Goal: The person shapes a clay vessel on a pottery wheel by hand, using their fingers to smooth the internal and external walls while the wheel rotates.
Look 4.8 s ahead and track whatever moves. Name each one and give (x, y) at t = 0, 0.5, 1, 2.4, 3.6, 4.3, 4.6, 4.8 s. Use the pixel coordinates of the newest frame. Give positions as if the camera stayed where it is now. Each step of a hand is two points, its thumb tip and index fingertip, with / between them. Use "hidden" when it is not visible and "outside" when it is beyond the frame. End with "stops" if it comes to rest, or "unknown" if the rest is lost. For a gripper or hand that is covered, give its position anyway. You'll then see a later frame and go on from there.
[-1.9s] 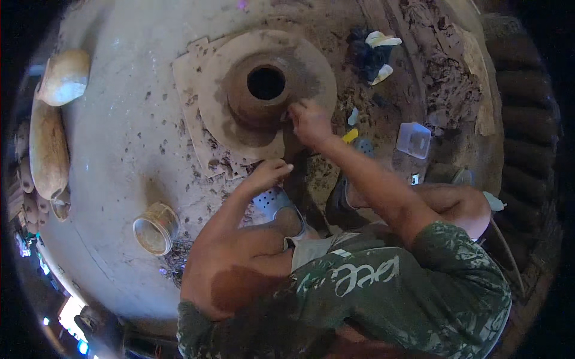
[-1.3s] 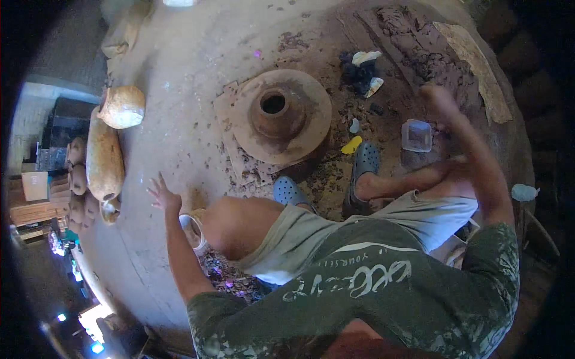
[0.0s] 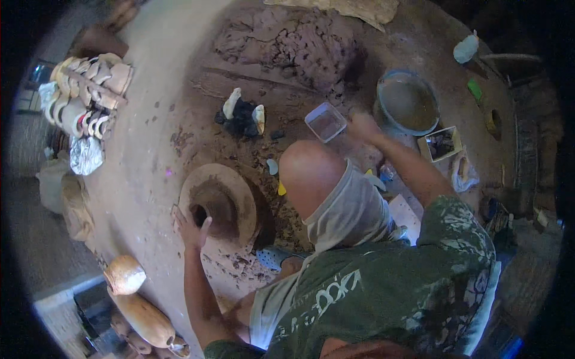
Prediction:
small lump of clay: hidden hidden hidden (333, 91) (333, 87) (342, 84) (327, 88) (296, 86)
left hand: (210, 220)/(186, 206) (204, 208)/(187, 208) (203, 209)/(186, 209) (203, 209)/(187, 210) (206, 207)/(189, 209) (207, 201)/(189, 206) (205, 200)/(190, 212) (198, 209)/(186, 211)
right hand: (346, 126)/(350, 123) (342, 95)/(344, 90) (342, 99)/(345, 95) (332, 92)/(339, 88) (327, 82)/(337, 82) (331, 79)/(336, 75) (307, 75)/(317, 81) (271, 84)/(278, 82)

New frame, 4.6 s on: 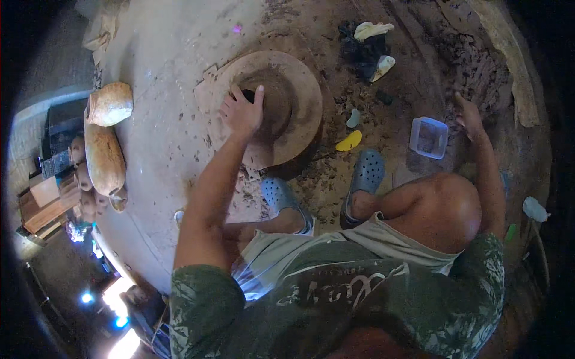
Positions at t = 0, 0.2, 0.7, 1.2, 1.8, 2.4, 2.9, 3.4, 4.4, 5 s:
round pottery wheel: (300, 113) (300, 113) (300, 113) (300, 113) (300, 113) (277, 147) (275, 151) stops
small lump of clay: (457, 118) (457, 102) (288, 166) (282, 169) (282, 167) (251, 131) (256, 133) (250, 129) (252, 140) (255, 136)
left hand: (262, 90)/(232, 86) (249, 94)/(229, 84) (280, 153)/(295, 170) (273, 157)/(289, 162) (279, 153)/(290, 159) (261, 129)/(241, 124) (262, 139)/(244, 125) (255, 140)/(235, 115) (259, 139)/(243, 126) (254, 135)/(246, 121)
right hand: (457, 92)/(454, 101) (446, 75)/(445, 76) (288, 180)/(302, 168) (282, 169)/(282, 161) (285, 166)/(281, 156) (284, 141)/(280, 135) (278, 142)/(276, 139) (291, 140)/(284, 137) (305, 89)/(299, 81) (298, 120)/(302, 117)

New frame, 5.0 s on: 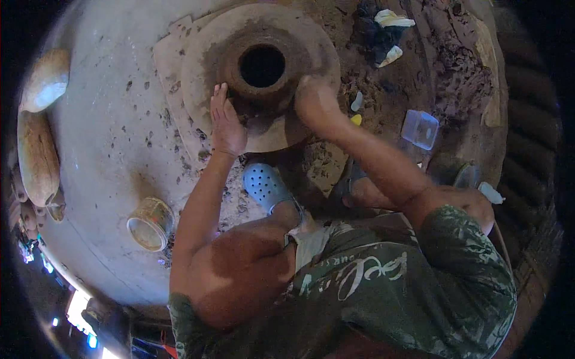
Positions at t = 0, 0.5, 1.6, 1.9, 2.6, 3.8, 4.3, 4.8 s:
round pottery wheel: (266, 132) (268, 132) (271, 131) (271, 131) (261, 134) (258, 138) (252, 140) (260, 135)
small lump of clay: (239, 111) (241, 111) hidden hidden (275, 152) (220, 101) (224, 99) (220, 94)
left hand: (237, 111)/(230, 92) (240, 113)/(231, 95) (238, 111)/(230, 91) (240, 108)/(234, 93) (279, 156)/(289, 153) (233, 98)/(212, 89) (234, 93)/(215, 79) (229, 87)/(214, 72)
right hand: (301, 96)/(304, 93) (321, 63)/(317, 55) (322, 84)/(323, 78) (314, 82)/(316, 77) (290, 162)/(284, 145) (273, 125)/(269, 115) (263, 125)/(260, 119) (293, 120)/(283, 113)

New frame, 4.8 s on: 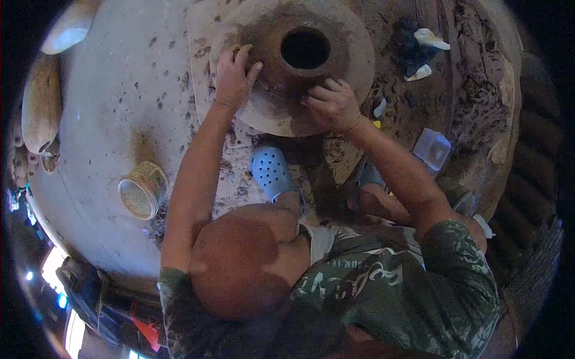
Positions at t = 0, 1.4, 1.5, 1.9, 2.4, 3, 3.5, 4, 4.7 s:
round pottery wheel: (286, 117) (295, 116) (295, 117) (298, 117) (302, 118) (279, 114) (279, 114) (279, 114) (292, 120)
small lump of clay: (249, 68) (266, 90) (266, 90) (260, 88) (264, 90) (287, 116) (301, 138) (307, 143) (267, 93)
left hand: (260, 63)/(249, 45) (293, 99)/(257, 74) (292, 99)/(257, 74) (288, 100)/(254, 71) (293, 100)/(255, 73) (299, 113)/(291, 105) (292, 110)/(307, 136) (309, 127)/(315, 138) (291, 95)/(261, 81)
right hand: (317, 111)/(309, 102) (303, 119)/(309, 116) (309, 113)/(314, 114) (354, 60)/(354, 60) (347, 89)/(334, 54) (308, 120)/(309, 108) (314, 144)/(308, 130) (317, 148)/(316, 138) (335, 90)/(339, 88)

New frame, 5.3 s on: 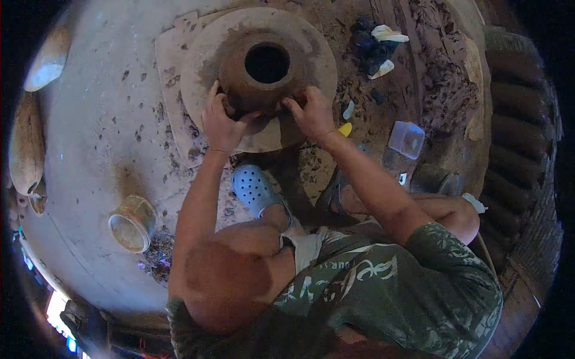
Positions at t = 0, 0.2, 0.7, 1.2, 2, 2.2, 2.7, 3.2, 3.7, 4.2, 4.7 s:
round pottery wheel: (264, 133) (264, 131) (263, 127) (274, 130) (271, 129) (270, 131) (253, 137) stops
small lump of clay: (231, 108) (225, 103) (219, 95) (238, 109) (240, 110) (240, 112) (270, 154) (278, 163) (275, 154) (293, 166) (293, 175)
left hand: (258, 114)/(225, 94) (251, 114)/(222, 89) (239, 112)/(218, 65) (257, 113)/(224, 88) (249, 114)/(230, 94) (253, 116)/(232, 95) (270, 140)/(273, 138) (279, 148)/(286, 153) (276, 137)/(281, 140) (293, 155)/(297, 158) (302, 168)/(296, 180)
right hand: (287, 101)/(297, 97) (290, 99)/(301, 93) (300, 77)/(309, 66) (308, 94)/(296, 68) (305, 51)/(301, 42) (303, 63)/(298, 55) (279, 157)/(277, 136) (284, 165)/(277, 152) (286, 156)/(284, 140) (302, 170)/(294, 158) (299, 183)/(292, 171)

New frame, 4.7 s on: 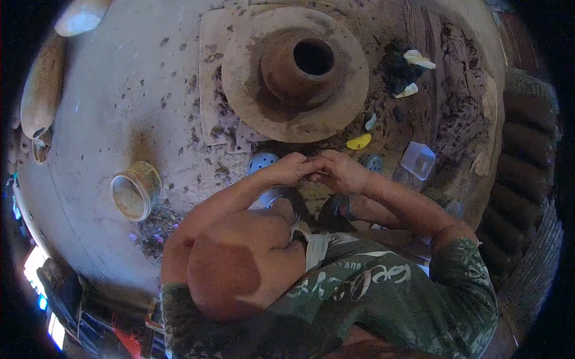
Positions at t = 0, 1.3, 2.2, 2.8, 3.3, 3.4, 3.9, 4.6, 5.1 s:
round pottery wheel: (291, 124) (293, 120) (303, 113) (306, 115) stops
small lump of clay: (312, 171) (268, 85) (262, 78) (267, 92) (262, 100) (280, 119) (303, 145) (265, 109) (267, 92)
left hand: (322, 164)/(312, 177) (277, 85)/(259, 67) (267, 79)/(259, 55) (285, 106)/(265, 75) (278, 104)/(262, 87) (287, 118)/(277, 109) (303, 132)/(306, 143) (283, 107)/(270, 103) (285, 103)/(259, 78)
right hand: (317, 178)/(312, 166) (298, 115)/(296, 108) (346, 97)/(345, 89) (340, 85)/(341, 78) (298, 133)/(303, 122) (296, 135)/(301, 119) (307, 151)/(308, 140) (332, 111)/(333, 105) (325, 94)/(334, 92)

